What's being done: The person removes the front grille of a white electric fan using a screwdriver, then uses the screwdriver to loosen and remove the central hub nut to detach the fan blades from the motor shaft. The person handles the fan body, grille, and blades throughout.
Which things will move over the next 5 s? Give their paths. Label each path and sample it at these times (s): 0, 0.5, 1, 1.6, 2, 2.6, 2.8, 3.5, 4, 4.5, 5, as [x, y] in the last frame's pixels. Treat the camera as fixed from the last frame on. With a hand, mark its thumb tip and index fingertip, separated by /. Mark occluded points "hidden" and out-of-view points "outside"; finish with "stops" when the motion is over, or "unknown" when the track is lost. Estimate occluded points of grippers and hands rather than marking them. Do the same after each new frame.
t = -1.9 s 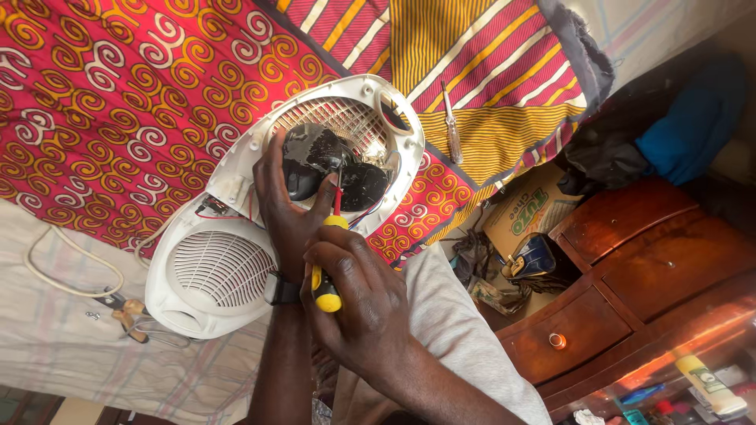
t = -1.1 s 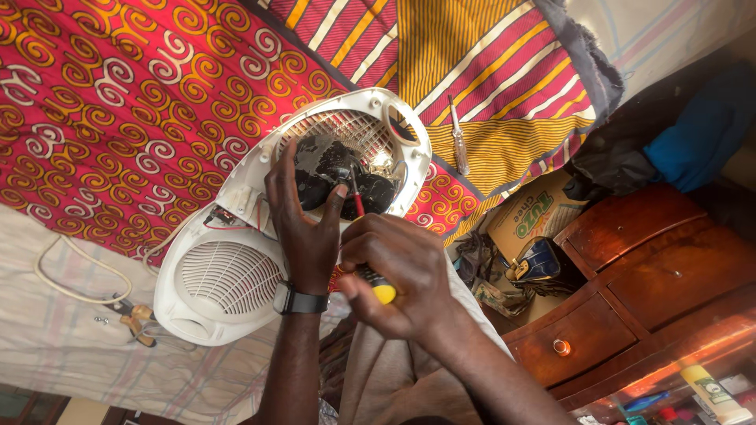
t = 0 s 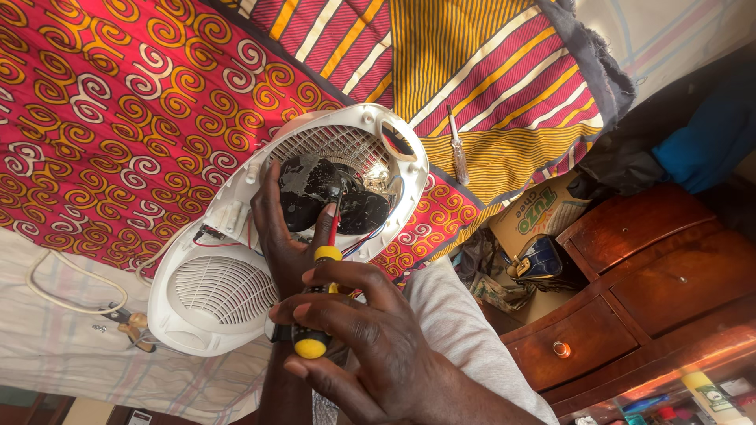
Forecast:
yellow and black screwdriver with red shaft: [326, 262] [328, 255] [330, 242] [329, 265] [342, 250] [357, 253] [400, 241] [364, 262] [369, 279] [437, 230] [491, 101]
white fan body with black blades: [331, 187] [330, 182] [333, 184] [326, 182] [327, 183] [320, 184] [317, 186] [312, 205] [319, 206] [319, 202] [312, 190]
right hand: [296, 364]/[296, 320] [309, 352]/[308, 314] [294, 376]/[296, 309] [279, 381]/[296, 331] [316, 361]/[316, 314] [347, 312]/[379, 275] [405, 266]/[435, 226] [384, 284]/[376, 263] [382, 300]/[377, 270] [464, 248]/[474, 243] [551, 134]/[568, 111]

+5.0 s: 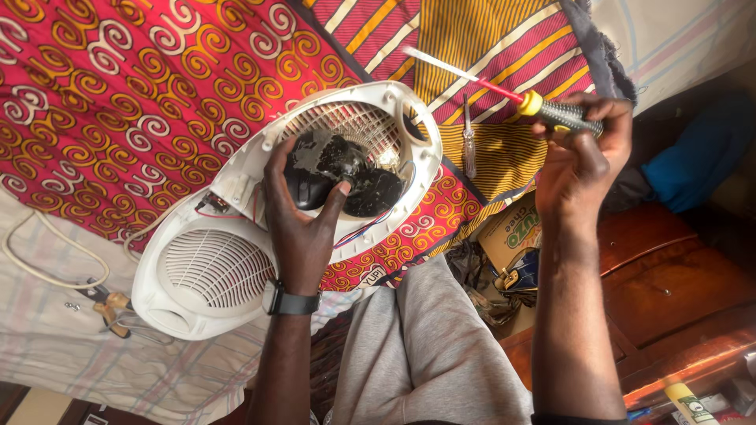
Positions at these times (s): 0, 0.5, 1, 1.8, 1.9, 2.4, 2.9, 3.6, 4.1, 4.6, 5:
yellow and black screwdriver with red shaft: [520, 99] [534, 173] [422, 193] [407, 200] [405, 201] [464, 194] [502, 219] [406, 222] [398, 225] stops
left hand: [348, 187]/[291, 138] [314, 176]/[312, 159] [316, 197]/[307, 174] [315, 214]/[314, 201] [315, 214]/[314, 201] [319, 215]/[315, 189] [323, 217]/[316, 197] [322, 219]/[318, 202] [321, 226]/[318, 212] [327, 227]/[327, 216] [321, 225]/[318, 211]
right hand: [576, 136]/[596, 114] [568, 193]/[571, 164] [400, 197]/[401, 165] [384, 223]/[367, 178] [385, 225]/[367, 184] [435, 206]/[420, 176] [548, 242]/[547, 227] [385, 251]/[420, 225] [375, 263]/[403, 242] [372, 258]/[397, 239] [370, 266]/[397, 246]

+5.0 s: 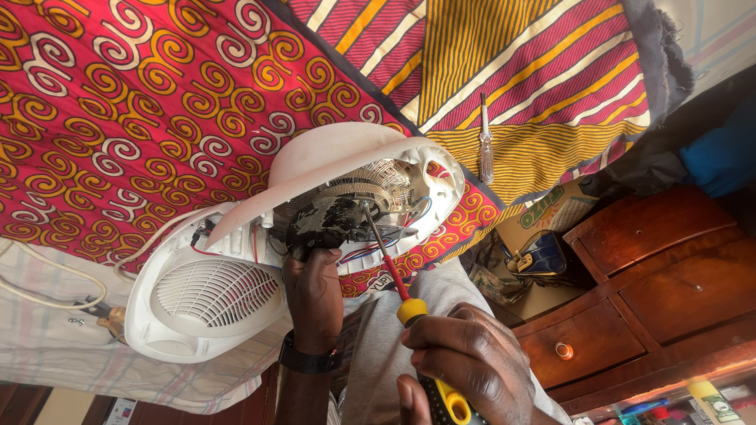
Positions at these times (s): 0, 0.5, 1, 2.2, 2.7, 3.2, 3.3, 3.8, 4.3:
yellow and black screwdriver with red shaft: [416, 319] [407, 318] [400, 296] [400, 270] stops
left hand: [329, 253]/[325, 237] [330, 254]/[329, 243] [336, 256]/[339, 253] [329, 254]/[325, 232] [330, 255]/[323, 230] [330, 256]/[323, 229] [330, 255]/[324, 229] [330, 257]/[322, 228] [326, 257]/[319, 237]
right hand: [390, 367]/[422, 354] [380, 358]/[433, 360] outside/[386, 401] [383, 403]/[391, 375] [380, 399]/[392, 377] [395, 392]/[409, 369] [402, 365]/[396, 351] [391, 378]/[380, 363] [382, 377]/[378, 360]

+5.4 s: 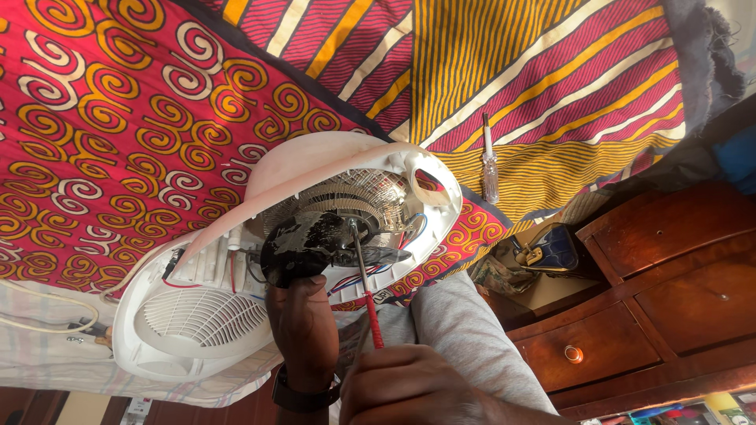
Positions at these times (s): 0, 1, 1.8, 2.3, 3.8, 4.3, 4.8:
yellow and black screwdriver with red shaft: [376, 328] [360, 321] [393, 338] [379, 372] [347, 414] [337, 421] outside
white fan body with black blades: [327, 223] [331, 219] [336, 224] [332, 213] [332, 213] [332, 213] [314, 231]
left hand: [311, 280]/[303, 253] [310, 278]/[289, 246] [271, 276]/[282, 221] [237, 333]/[246, 279] [364, 289]/[361, 301] [314, 324]/[311, 308] [284, 263]/[261, 248]
right hand: outside/[356, 424] outside [439, 366]/[445, 356] [432, 404]/[410, 416] [377, 424]/outside outside outside

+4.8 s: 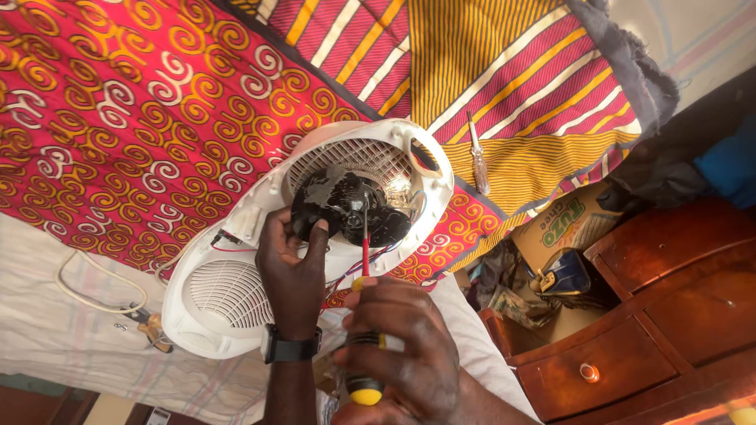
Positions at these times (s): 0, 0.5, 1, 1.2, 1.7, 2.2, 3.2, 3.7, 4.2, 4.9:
yellow and black screwdriver with red shaft: [365, 295] [375, 277] [371, 274] [366, 283] [360, 261] [350, 268] [364, 269] [367, 260] [358, 259] [366, 240]
white fan body with black blades: [346, 203] [346, 205] [346, 206] [345, 206] [340, 209] [332, 211] stops
left hand: [324, 219]/[306, 207] [322, 229]/[300, 204] [322, 228]/[304, 207] [322, 228]/[304, 207] [311, 234]/[294, 212] [315, 242]/[300, 215] [311, 241]/[304, 217] stops
right hand: outside/[343, 349] [348, 422]/[352, 348] [338, 416]/[320, 348] [314, 397]/[330, 349] [328, 362]/[332, 339] [335, 339]/[336, 331] [344, 345]/[352, 337] [357, 343]/[363, 331] [335, 335]/[343, 325] [340, 328]/[343, 311]

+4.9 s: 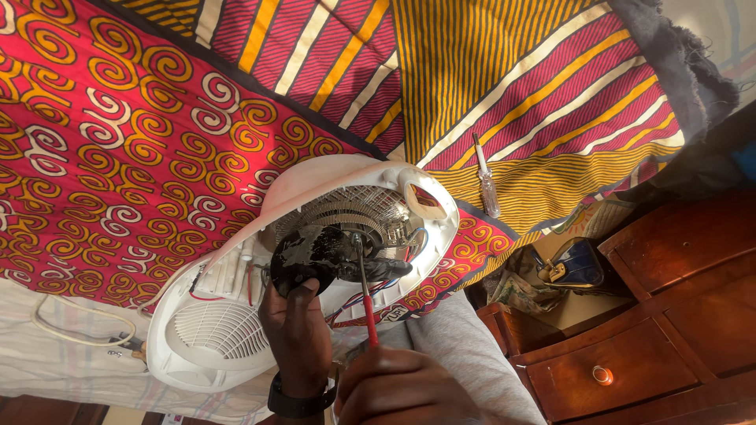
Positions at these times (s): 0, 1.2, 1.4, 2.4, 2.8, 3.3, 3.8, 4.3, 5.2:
yellow and black screwdriver with red shaft: [372, 336] [378, 416] outside [359, 400] [352, 408] [333, 404] outside [336, 400] [352, 400]
white fan body with black blades: [334, 242] [346, 243] [340, 225] [347, 242] [343, 243] [340, 239] [340, 243] [338, 242] [333, 240]
left hand: [310, 285]/[303, 257] [317, 274]/[318, 254] [317, 262]/[303, 238] [354, 274]/[333, 240] [351, 269]/[342, 247] [349, 265]/[334, 238] [348, 268]/[331, 241] [344, 269]/[329, 242] [344, 268]/[323, 234]

